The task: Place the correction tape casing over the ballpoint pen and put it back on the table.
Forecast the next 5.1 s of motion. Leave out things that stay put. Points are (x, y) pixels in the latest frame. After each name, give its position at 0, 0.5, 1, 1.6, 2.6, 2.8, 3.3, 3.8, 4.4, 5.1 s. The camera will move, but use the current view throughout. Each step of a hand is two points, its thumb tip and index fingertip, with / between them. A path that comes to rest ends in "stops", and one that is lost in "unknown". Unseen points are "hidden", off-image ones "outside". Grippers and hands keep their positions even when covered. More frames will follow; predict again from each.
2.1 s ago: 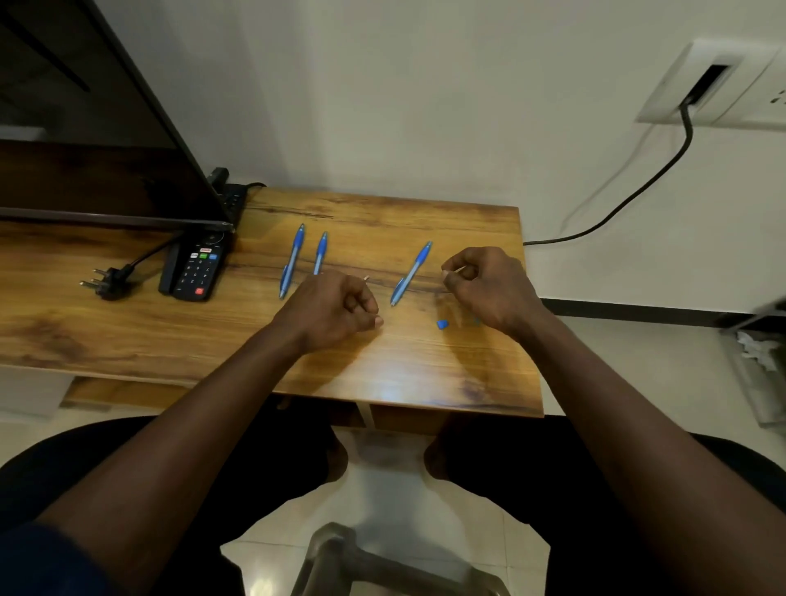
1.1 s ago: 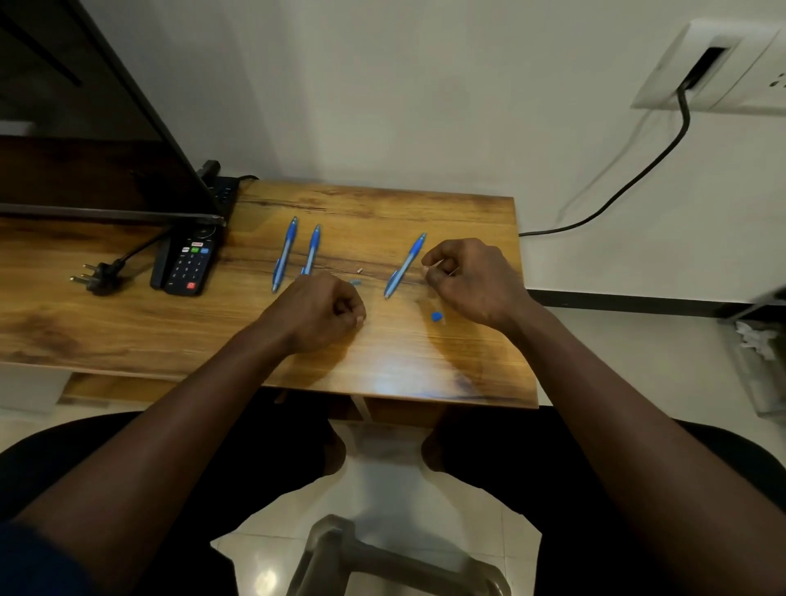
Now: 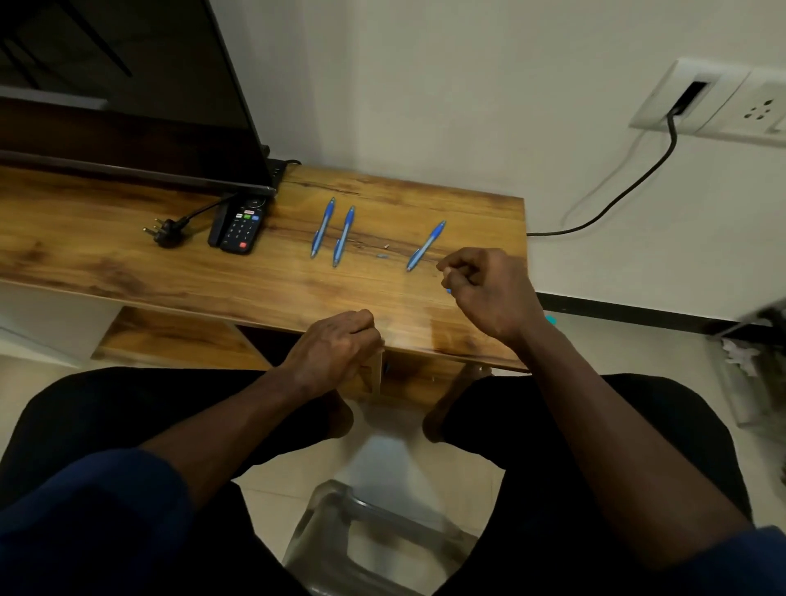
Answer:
small teal refill case: (487, 268) (487, 268) hidden hidden (485, 257) (482, 256) (454, 246) (452, 248) (474, 236) (480, 246)
thin refill lead: hidden (499, 256) (472, 270) (462, 262) hidden hidden hidden hidden hidden hidden
left hand: (373, 349)/(375, 344) (380, 332)/(386, 328) (380, 346)/(388, 326) (372, 352)/(376, 347) (425, 259)/(427, 257) (432, 265)/(434, 264) (447, 251)/(446, 250) (438, 260)/(433, 259) (448, 248)/(443, 251) (458, 270)/(458, 264)
right hand: (451, 268)/(440, 259) (497, 258)/(490, 252) (468, 270)/(467, 262) (456, 261)/(456, 255) (471, 272)/(490, 250) (467, 264)/(480, 251) (457, 247)/(461, 243) (443, 254)/(455, 242) (477, 235)/(477, 238) (482, 249)/(488, 247)

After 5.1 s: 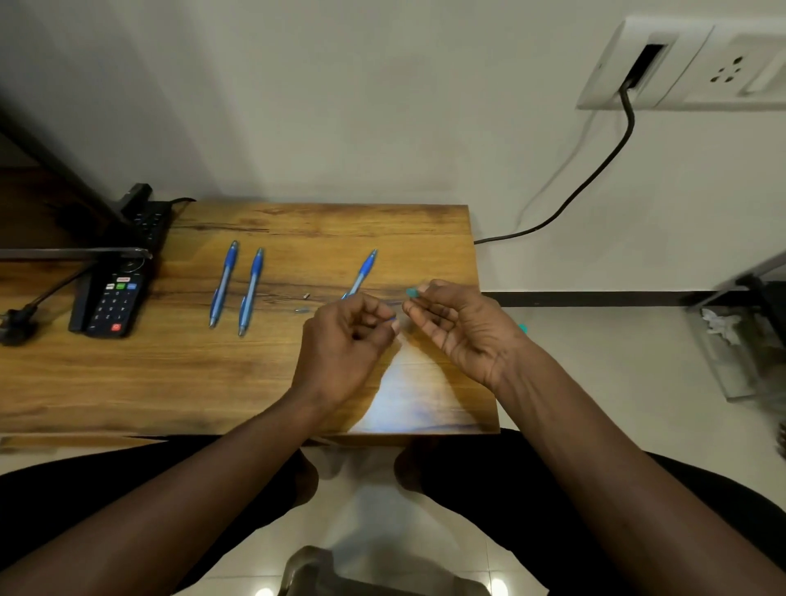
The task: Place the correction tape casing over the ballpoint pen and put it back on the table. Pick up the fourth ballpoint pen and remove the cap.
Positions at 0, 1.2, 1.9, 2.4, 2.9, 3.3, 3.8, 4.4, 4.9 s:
blue pen: (360, 276) (360, 276) (360, 276) (360, 276) (360, 276) (359, 293) (368, 297) (379, 307) (375, 262)
small teal refill case: (411, 294) (386, 289) (421, 303) (436, 310) (434, 315) (433, 308) (431, 300) (431, 300) hidden
small blue cap: hidden hidden (417, 329) (449, 334) (442, 336) hidden hidden hidden hidden
left hand: (392, 323)/(391, 316) (368, 306)/(363, 301) (388, 307)/(380, 305) (336, 317)/(329, 311) (320, 316)/(311, 304) (299, 324)/(303, 291) (301, 323)/(296, 290) (300, 313)/(301, 310) (306, 297)/(303, 293)
right hand: (415, 295)/(423, 291) (380, 291)/(397, 268) (417, 302)/(425, 298) (432, 304)/(440, 307) (433, 282)/(439, 288) (364, 306)/(334, 286) (355, 314)/(335, 305) (359, 323)/(345, 314) (367, 259)/(363, 248)

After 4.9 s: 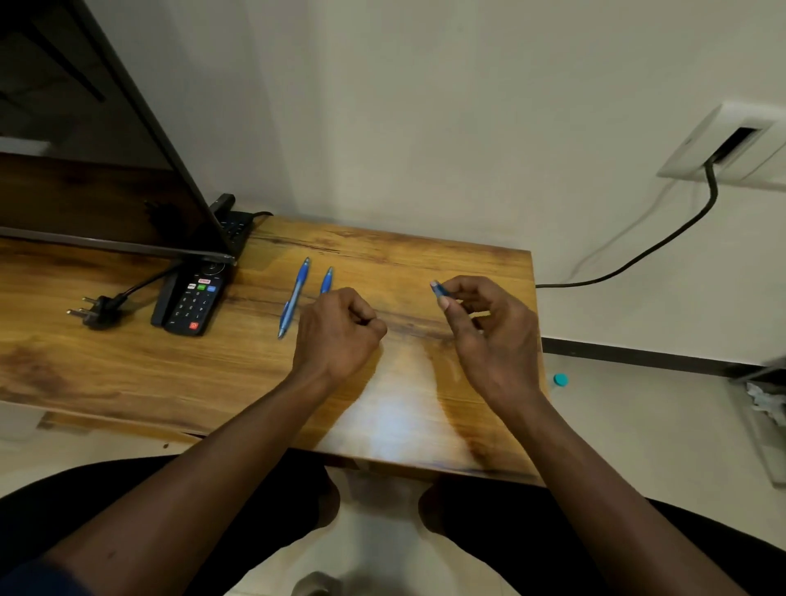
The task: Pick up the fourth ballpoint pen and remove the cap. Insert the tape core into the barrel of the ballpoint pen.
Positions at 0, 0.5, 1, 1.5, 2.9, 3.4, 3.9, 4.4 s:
blue pen: (443, 296) (455, 312) (455, 310) (444, 301) (436, 311) (448, 303) (439, 289) (436, 292)
left hand: (375, 321)/(373, 317) (371, 317)/(369, 307) (401, 282)/(407, 287) (413, 278)/(419, 277) (406, 305)/(413, 291) (403, 284)/(408, 269) (405, 266)/(411, 265) (407, 268)/(407, 266)
right hand: (449, 295)/(447, 284) (458, 294)/(459, 286) (458, 293)/(459, 284) (450, 298)/(447, 283) (445, 313)/(436, 298) (443, 296)/(433, 284) (444, 287)/(438, 272) (438, 291)/(433, 276)

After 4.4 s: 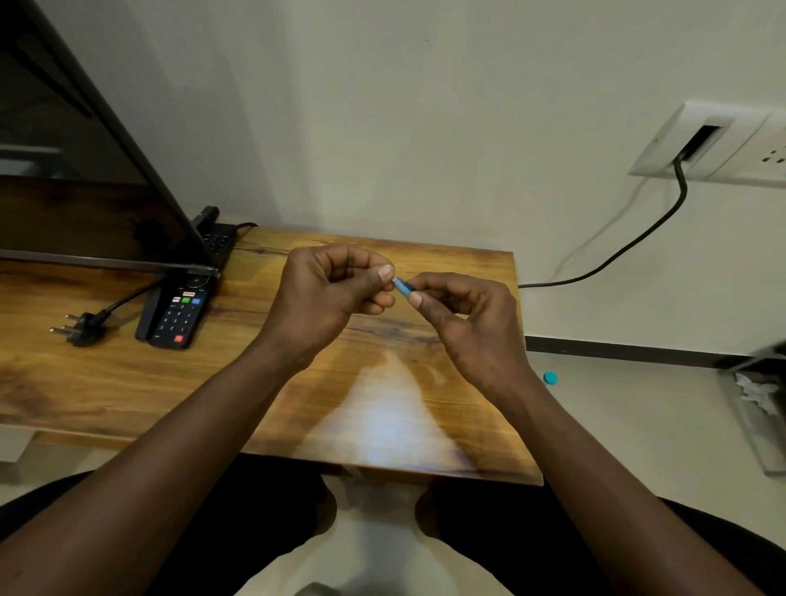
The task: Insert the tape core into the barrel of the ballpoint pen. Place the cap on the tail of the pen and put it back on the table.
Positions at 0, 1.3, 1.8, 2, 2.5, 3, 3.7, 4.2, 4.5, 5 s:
blue pen: (415, 296) (414, 285) (413, 283) (413, 285) (425, 296) (412, 291) (391, 282) (373, 291) (349, 282) (326, 308)
left hand: (384, 273)/(385, 271) (379, 260)/(380, 269) (373, 265)/(382, 260) (375, 259)/(383, 263) (384, 270)/(387, 273) (392, 275)/(391, 279) (360, 291)/(355, 285) (342, 300)/(361, 284) (317, 271)/(324, 267) (325, 350)/(318, 342)
right hand: (416, 294)/(410, 280) (416, 285)/(413, 272) (416, 283)/(412, 269) (417, 284)/(411, 269) (414, 287)/(408, 275) (412, 288)/(406, 277) (444, 272)/(458, 261) (406, 271)/(414, 257) (386, 279)/(400, 274) (346, 317)/(342, 314)

